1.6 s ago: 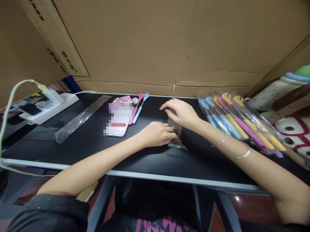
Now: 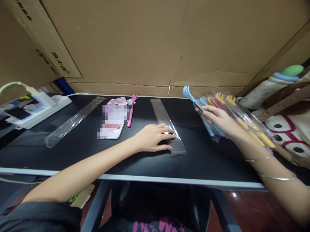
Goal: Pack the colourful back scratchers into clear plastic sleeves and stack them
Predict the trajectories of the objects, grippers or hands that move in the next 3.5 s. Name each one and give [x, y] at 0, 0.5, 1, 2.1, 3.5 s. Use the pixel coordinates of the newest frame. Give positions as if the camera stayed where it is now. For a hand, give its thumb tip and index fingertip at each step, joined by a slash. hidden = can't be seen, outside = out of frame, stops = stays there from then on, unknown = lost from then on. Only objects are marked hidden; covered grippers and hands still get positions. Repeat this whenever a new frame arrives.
clear plastic sleeve: [167, 125] [167, 129] [167, 122] [163, 119] [161, 117]
blue back scratcher: [199, 107] [206, 107] [216, 102] [218, 134] [208, 137]
left hand: [172, 149]/[176, 137] [172, 151]/[183, 132] [182, 140]/[183, 126] [176, 133]/[179, 124] [176, 126]/[182, 122]
right hand: [200, 111]/[195, 110] [204, 109]/[199, 106] [213, 106]/[208, 102] [225, 140]/[215, 136] [214, 141]/[208, 137]

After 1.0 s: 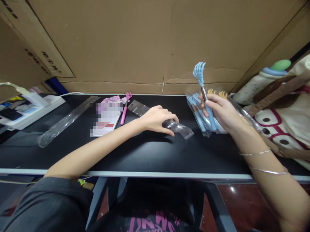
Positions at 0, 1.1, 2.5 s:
clear plastic sleeve: [160, 119] [156, 117] [154, 114]
blue back scratcher: [205, 97] [208, 128] [199, 132]
left hand: [175, 136]/[176, 122] [169, 130]/[172, 120] [169, 122]/[175, 118]
right hand: [203, 102]/[198, 98] [214, 135]/[207, 132] [205, 135]/[200, 132]

